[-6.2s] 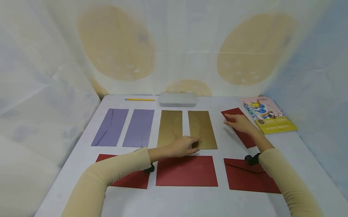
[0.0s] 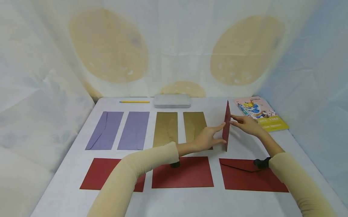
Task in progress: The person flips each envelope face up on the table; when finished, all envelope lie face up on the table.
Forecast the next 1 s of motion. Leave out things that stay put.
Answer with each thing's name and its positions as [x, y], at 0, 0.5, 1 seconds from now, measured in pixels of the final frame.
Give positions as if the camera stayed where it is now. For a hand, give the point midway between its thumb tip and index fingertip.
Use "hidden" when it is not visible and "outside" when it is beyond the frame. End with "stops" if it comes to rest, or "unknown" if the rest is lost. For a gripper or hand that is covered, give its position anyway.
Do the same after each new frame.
left hand: [226, 132] [222, 135] [224, 142]
right hand: [231, 119] [229, 124] [230, 126]

